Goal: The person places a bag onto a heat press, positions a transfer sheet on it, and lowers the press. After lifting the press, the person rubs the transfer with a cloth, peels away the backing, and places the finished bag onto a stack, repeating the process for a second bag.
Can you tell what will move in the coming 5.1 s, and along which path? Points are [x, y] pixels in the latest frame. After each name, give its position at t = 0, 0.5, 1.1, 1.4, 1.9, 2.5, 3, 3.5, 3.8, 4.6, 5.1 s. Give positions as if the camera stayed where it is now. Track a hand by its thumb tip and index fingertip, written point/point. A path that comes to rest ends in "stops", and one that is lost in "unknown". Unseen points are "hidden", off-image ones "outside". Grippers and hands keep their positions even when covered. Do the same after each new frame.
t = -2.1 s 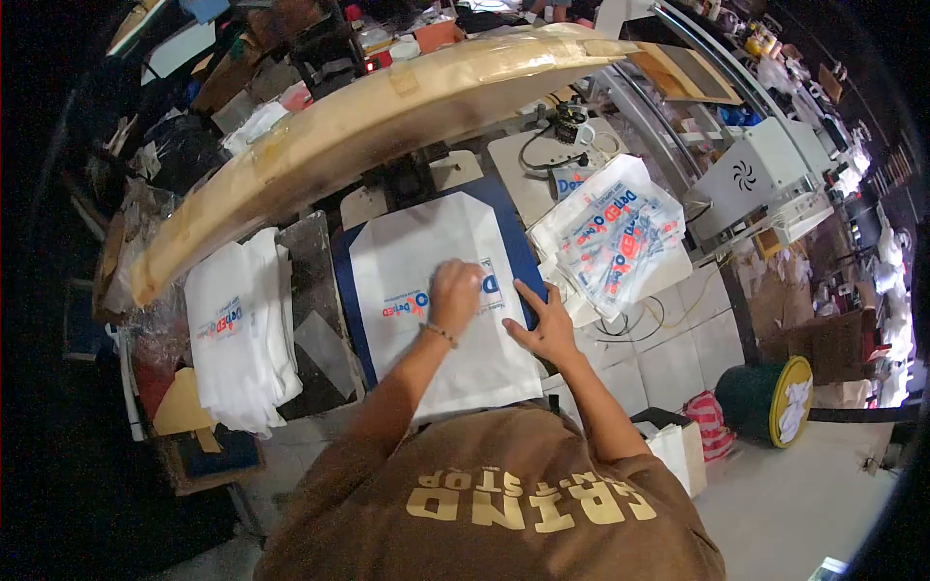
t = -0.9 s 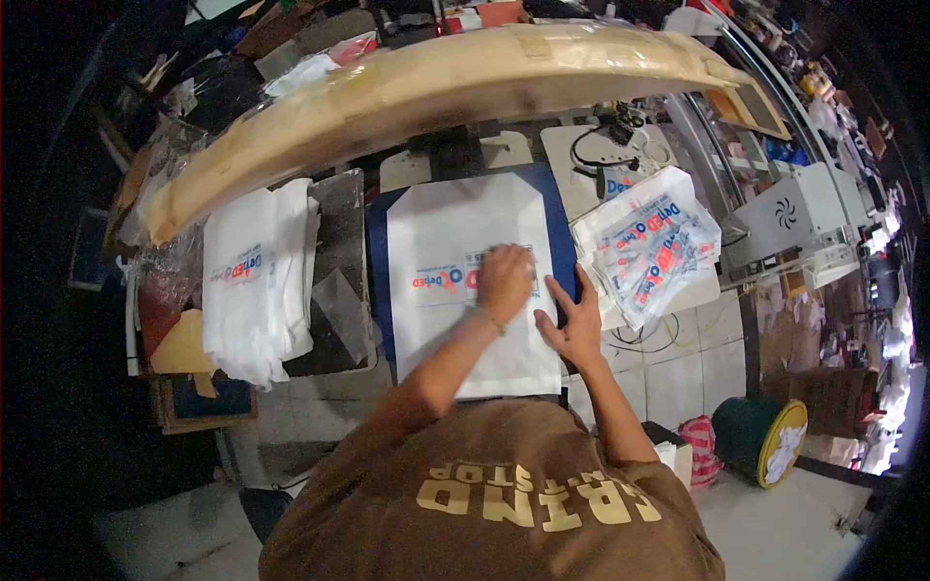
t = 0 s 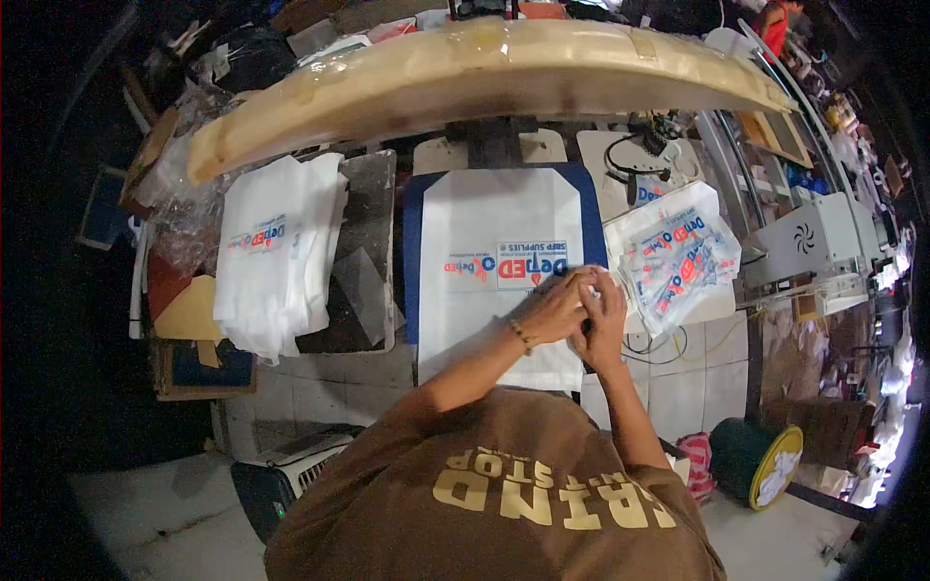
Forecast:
white cloth rag: [590, 280] [541, 288] [569, 300] [603, 307] [604, 332] [570, 334] stops
left hand: [586, 301]/[591, 285] [476, 298]/[471, 254] [479, 302]/[465, 264] [491, 297]/[479, 259] [498, 279]/[488, 246] [497, 246]/[495, 234] [505, 261]/[504, 262] [502, 253]/[498, 243] [501, 248]/[496, 233] [509, 266]/[511, 252] [495, 251]/[494, 223]
right hand: [572, 314]/[582, 278] [578, 316]/[573, 287] [633, 303]/[628, 293] [669, 302]/[658, 286] [673, 310]/[634, 294] [591, 315]/[585, 313] [587, 318]/[585, 316] [586, 317]/[586, 316] [578, 321]/[584, 317] stops

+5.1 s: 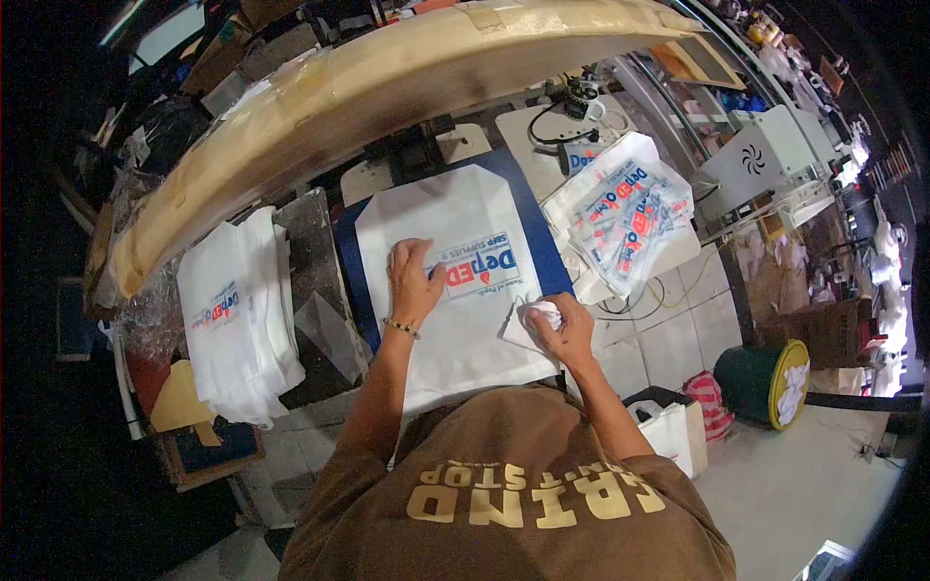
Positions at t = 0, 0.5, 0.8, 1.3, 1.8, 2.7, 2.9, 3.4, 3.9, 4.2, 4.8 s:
left hand: [437, 262]/[428, 235] [437, 266]/[449, 253] [444, 270]/[450, 253] [452, 268]/[454, 256] [453, 259]/[452, 252] [466, 268]/[460, 267] [466, 266]/[459, 266] [468, 268]/[461, 267] [501, 240]/[504, 221] [502, 236]/[505, 225] [486, 252]/[493, 246]
right hand: [530, 309]/[543, 302] [533, 308]/[544, 302] [532, 309]/[543, 303] [531, 308]/[545, 302] [532, 309]/[544, 301] [505, 338]/[504, 308] [505, 337]/[503, 308] [506, 336]/[504, 308] [509, 334]/[511, 311] stops

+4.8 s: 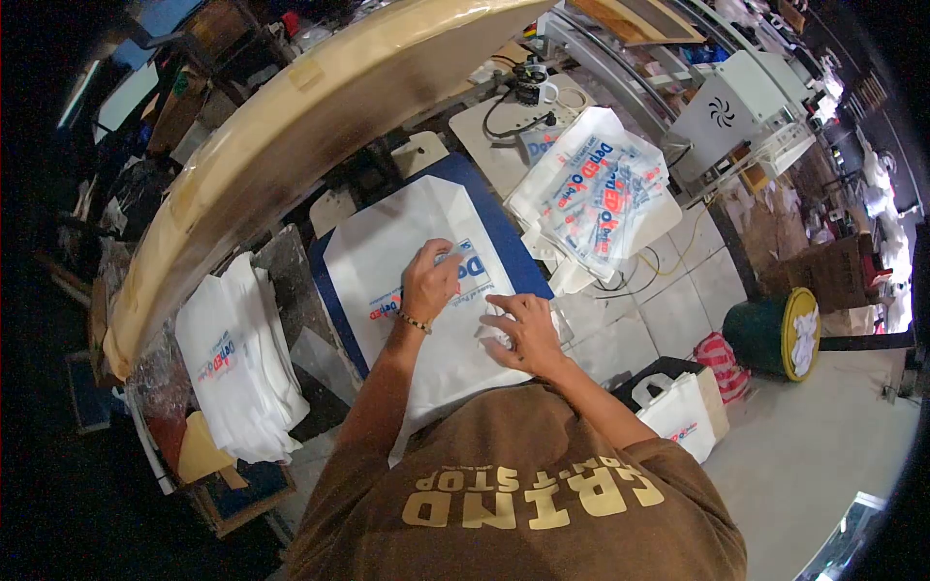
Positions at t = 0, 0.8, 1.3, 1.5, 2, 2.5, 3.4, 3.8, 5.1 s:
clear transfer backing film: [458, 270] [463, 273] [462, 278] [457, 275] [463, 285] [460, 292] [450, 295] [453, 279] [453, 279]
left hand: [452, 262]/[458, 255] [435, 269]/[439, 263] [430, 272]/[431, 270] [424, 265]/[427, 261] [436, 286]/[436, 289] [438, 303]/[438, 304] [447, 317]/[453, 315] [430, 328]/[433, 327] [441, 303]/[452, 283]

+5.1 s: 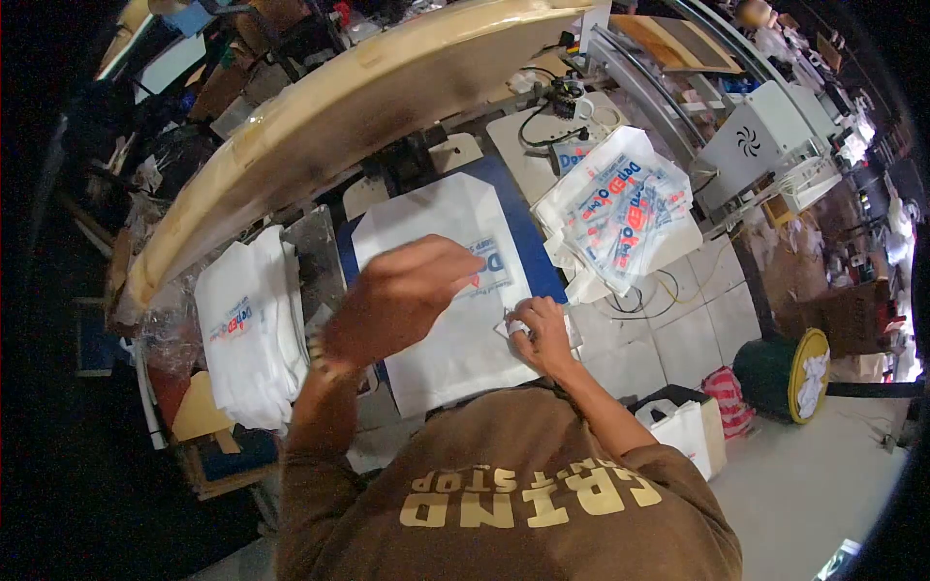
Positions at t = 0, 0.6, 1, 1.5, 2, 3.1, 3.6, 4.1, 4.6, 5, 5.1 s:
white printed tote bag: [443, 289] [443, 289] [443, 289] [443, 289] [443, 289] [443, 289] [443, 289] [443, 289] [449, 293] [519, 333] [610, 374]
white cloth rag: [519, 328] [532, 302] [532, 281] [539, 304] [540, 307] [485, 267] [486, 267] [580, 321] [532, 365] [549, 418] [590, 463]
clear transfer backing film: [482, 270] [472, 265] [473, 276] [458, 280] [453, 282] [328, 345] [357, 361] [360, 364] hidden hidden hidden
left hand: [458, 278]/[470, 261] [478, 255]/[481, 227] [458, 284]/[458, 281] [427, 300]/[431, 299] [418, 297]/[424, 296] [334, 366]/[335, 367] [382, 393]/[380, 392] [374, 392]/[372, 392] [394, 297]/[375, 283] [426, 296]/[413, 272] [524, 322]/[516, 288]
right hand: [516, 330]/[511, 317] [523, 291]/[535, 289] [510, 259]/[503, 242] [496, 269]/[499, 243] [497, 269]/[500, 243] [479, 274]/[476, 260] [464, 252]/[465, 248] [549, 285]/[569, 305] [522, 317]/[543, 309] [562, 388]/[571, 374] [610, 436]/[619, 422]

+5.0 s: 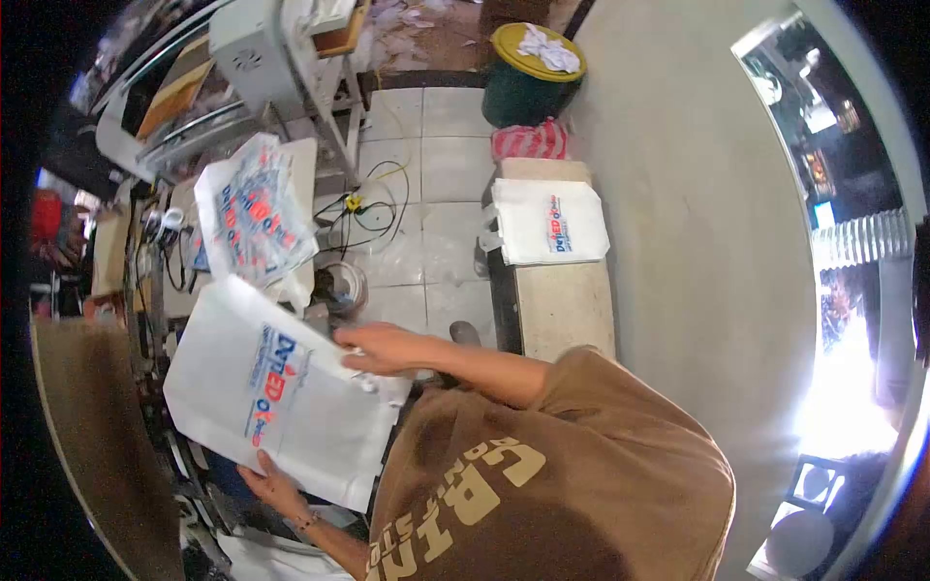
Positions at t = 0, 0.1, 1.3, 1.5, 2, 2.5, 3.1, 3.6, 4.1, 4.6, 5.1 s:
white printed tote bag: [283, 389] [339, 315] [559, 217] [552, 224] [539, 212] stops
white printed tote bag: [269, 561] [269, 561] [269, 561] [269, 561] [269, 561] [269, 561] outside outside [278, 519] [254, 464] [233, 470]
white cloth rag: [381, 382] [457, 346] [519, 274] [512, 281] [511, 341] [492, 334] [415, 508] [401, 540] [349, 395] [348, 350] [344, 350]
left hand: [258, 447]/[243, 448] [286, 375]/[261, 369] [464, 318]/[457, 299] [462, 322]/[453, 302] [450, 355]/[440, 341] [387, 481]/[386, 484] outside outside [279, 495]/[270, 490] [257, 466]/[251, 488] unknown
right hand: [348, 363]/[344, 346] [426, 321]/[423, 302] [536, 253]/[537, 264] [534, 262]/[530, 274] [501, 320]/[504, 320] [473, 331]/[474, 327] [398, 522]/[397, 500] [361, 559]/[356, 546] [295, 394]/[302, 370] [310, 354]/[314, 343] [319, 356]/[310, 341]

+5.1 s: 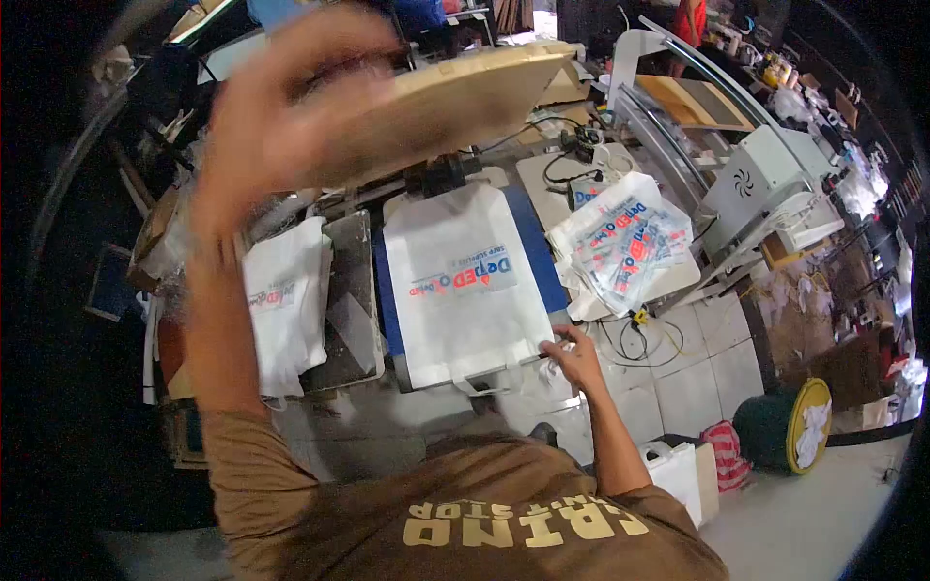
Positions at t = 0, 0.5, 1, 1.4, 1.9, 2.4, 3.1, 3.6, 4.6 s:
white printed tote bag: [462, 285] [469, 274] [510, 401] hidden hidden hidden hidden hidden hidden
white cloth rag: [555, 366] [558, 366] [620, 359] [476, 408] [468, 386] [349, 329] stops
heat press upper platen with handle: [414, 116] [413, 129] [479, 277] [468, 282] [460, 287] [465, 285] [476, 283] [475, 274] [476, 283]
right hand: [545, 343]/[552, 330] [544, 346]/[552, 333] [636, 314]/[633, 324] [451, 378]/[459, 369] [470, 337]/[468, 311] [435, 388]/[458, 364] [439, 399]/[477, 392] stops

